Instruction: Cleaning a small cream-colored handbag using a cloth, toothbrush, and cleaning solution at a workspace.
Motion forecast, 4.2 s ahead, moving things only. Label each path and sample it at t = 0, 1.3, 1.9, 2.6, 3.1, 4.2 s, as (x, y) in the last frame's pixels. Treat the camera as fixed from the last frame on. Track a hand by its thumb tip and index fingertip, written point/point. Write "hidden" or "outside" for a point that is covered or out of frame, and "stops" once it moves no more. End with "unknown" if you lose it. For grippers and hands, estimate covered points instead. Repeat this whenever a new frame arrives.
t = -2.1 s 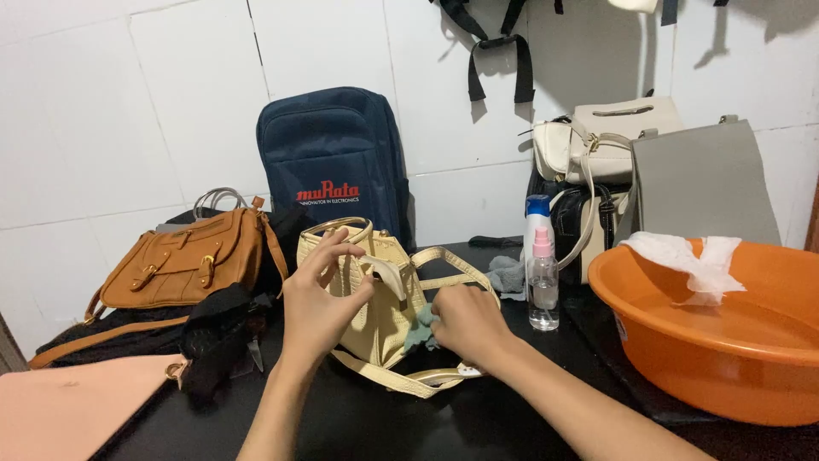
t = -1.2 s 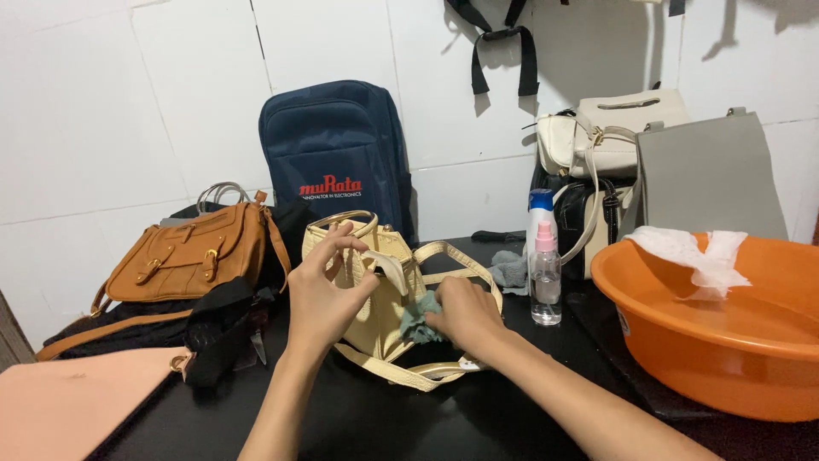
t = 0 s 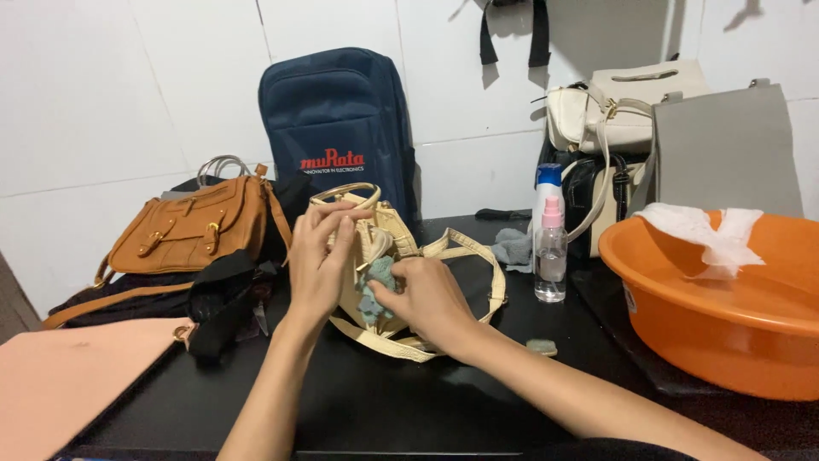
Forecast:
small green cloth: (377, 288) (390, 265) (389, 294) (413, 299) (386, 290) (434, 235)
left hand: (348, 215)/(369, 213) (377, 237)/(370, 217) (372, 238)/(368, 218) (370, 241)/(365, 222) (368, 240)/(365, 221) (362, 242)/(358, 222)
right hand: (374, 284)/(401, 302) (400, 283)/(412, 275) (413, 293)/(405, 297) (415, 308)/(434, 305) (412, 290)/(405, 286) (430, 250)/(438, 238)

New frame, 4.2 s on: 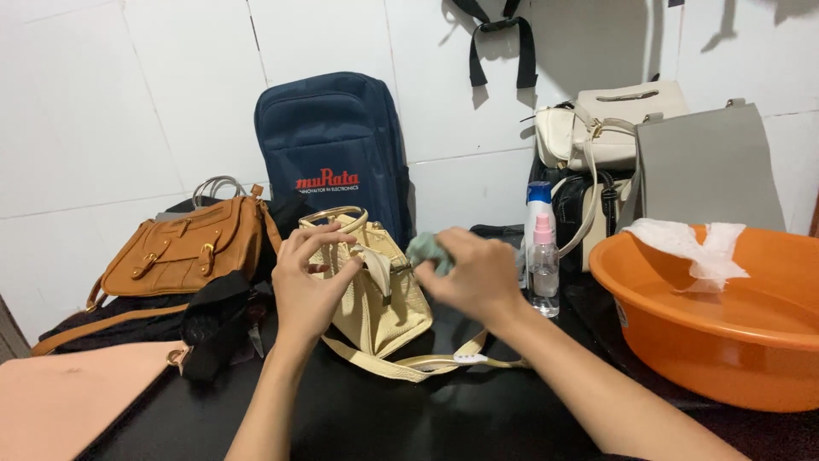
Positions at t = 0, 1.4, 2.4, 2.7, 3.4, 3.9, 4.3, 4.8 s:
small cream handbag: (371, 288) (352, 291) stops
small green cloth: (429, 252) (418, 268) (411, 314) (414, 266) (410, 296) (406, 300) (406, 298) (399, 269)
left hand: (358, 261)/(354, 241) (320, 254)/(344, 234) (392, 277)/(380, 275) (391, 274)/(376, 268) (389, 271)/(378, 269) (387, 269)/(377, 268) (385, 266)/(372, 265) (383, 261)/(369, 260)
right hand: (424, 268)/(432, 256) (423, 273)/(431, 274) (409, 325)/(415, 317) (419, 279)/(421, 269) (412, 307)/(416, 298) (415, 312)/(415, 307) (410, 312)/(415, 306) (407, 280)/(417, 283)

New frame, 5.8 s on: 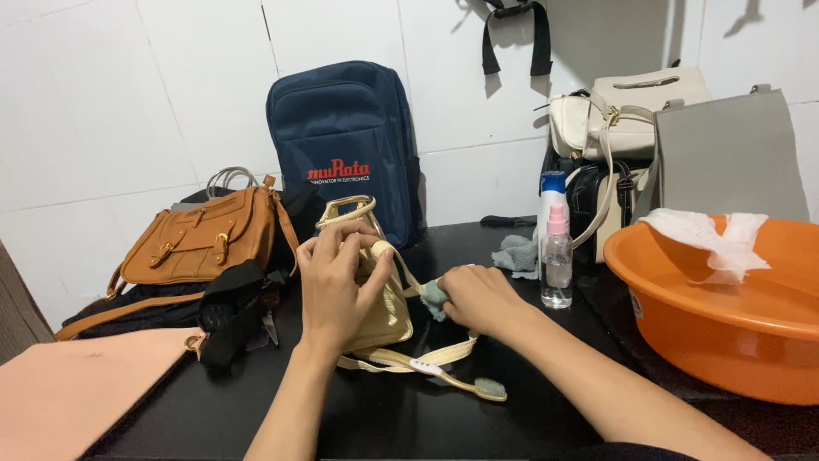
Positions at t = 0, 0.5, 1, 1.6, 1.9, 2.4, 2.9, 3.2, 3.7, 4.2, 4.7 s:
small green cloth: (434, 297) (423, 302) (408, 279) (411, 271) (419, 292) (425, 302) (407, 256) (419, 288) (404, 267) (405, 268) (439, 280)
right hand: (451, 301)/(455, 298) (433, 308)/(435, 302) (414, 292)/(415, 285) (418, 288)/(421, 283) (428, 302)/(430, 297) (435, 306)/(447, 308) (416, 267)/(420, 269) (431, 294)/(429, 296) (402, 267)/(415, 284) (392, 277)/(392, 260) (448, 288)/(452, 273)

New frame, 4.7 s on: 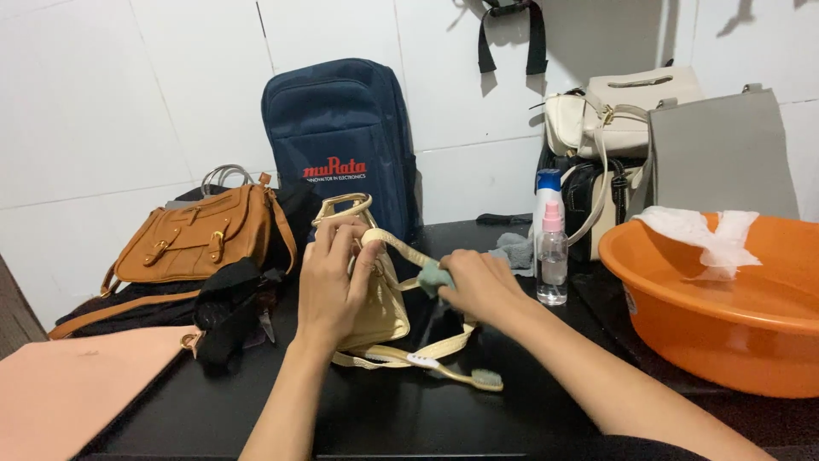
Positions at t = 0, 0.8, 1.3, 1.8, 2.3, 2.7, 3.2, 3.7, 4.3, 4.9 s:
small green cloth: (434, 278) (458, 238) (450, 268) (435, 233) (418, 275) (434, 247) (450, 234) (451, 324) (453, 277) (462, 320)
left hand: (380, 243)/(370, 245) (433, 290)/(425, 274) (412, 280)/(415, 286) (399, 239)/(409, 230) (381, 180)/(383, 180) (396, 210)/(398, 211) (443, 292)/(442, 272) (452, 360)/(448, 364) (446, 356)/(440, 355) (439, 409)/(444, 395)
right hand: (443, 286)/(447, 271) (463, 248)/(471, 231) (465, 276)/(468, 263) (431, 238)/(427, 233) (426, 289)/(432, 292) (444, 263)/(443, 245) (461, 253)/(460, 224) (455, 331)/(458, 315) (464, 283)/(459, 264) (462, 325)/(478, 313)

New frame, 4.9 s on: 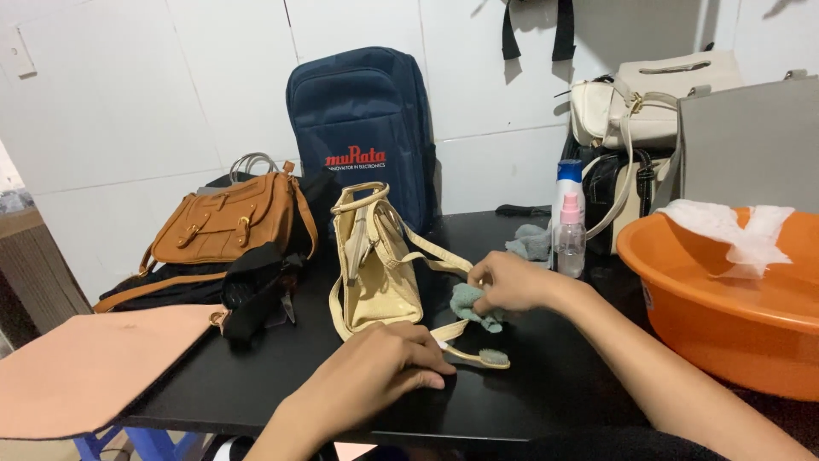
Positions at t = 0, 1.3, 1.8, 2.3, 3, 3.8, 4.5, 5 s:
small green cloth: (473, 306) (473, 306) (473, 305) (459, 285) (445, 305) (472, 290) (463, 296) (478, 284)
cream toothbrush: (443, 347) (302, 321) stops
left hand: (445, 387)/(451, 375) (321, 295)/(317, 292) (429, 341)/(419, 333) (436, 322)/(433, 322) (435, 327)/(423, 330) (426, 324)/(432, 320) stops
right hand: (473, 311)/(489, 300) (477, 316)/(489, 309) (475, 315)/(482, 308) (466, 295)/(459, 286) (458, 320)/(468, 314) (486, 300)/(486, 294) (477, 312)/(487, 311) (486, 298)/(501, 295)

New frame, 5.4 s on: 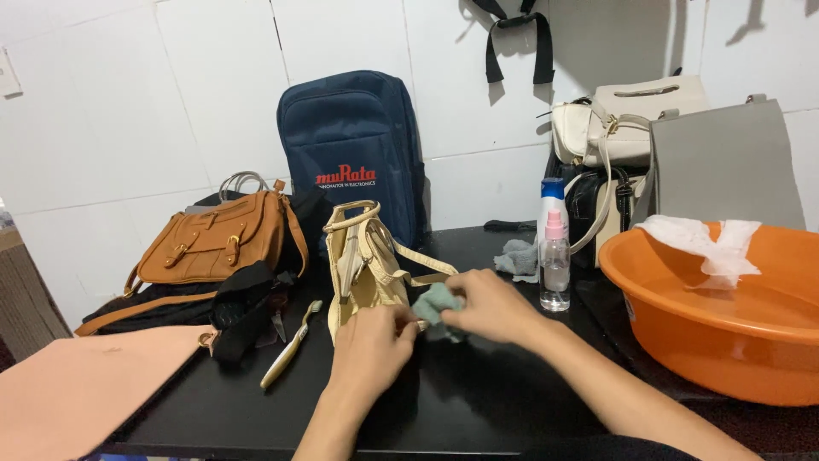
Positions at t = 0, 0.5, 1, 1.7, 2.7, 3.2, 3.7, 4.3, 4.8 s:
small green cloth: (436, 311) (469, 299) (427, 325) (454, 296) (431, 342) (433, 359) (380, 352) (485, 351) (343, 362)
left hand: (411, 326)/(416, 330) (408, 340)/(408, 355) (406, 340)/(393, 355) (412, 341)/(423, 334) (430, 313)/(431, 315) (430, 361)/(419, 350) (373, 357)/(367, 352) (475, 346)/(464, 344) (337, 369)/(331, 371)
right hand: (447, 318)/(460, 318) (490, 307)/(488, 298) (430, 340)/(436, 343) (469, 307)/(476, 309) (436, 348)/(464, 339) (453, 345)/(460, 343) (481, 322)/(480, 330) (486, 319)/(481, 333) (450, 313)/(443, 305)

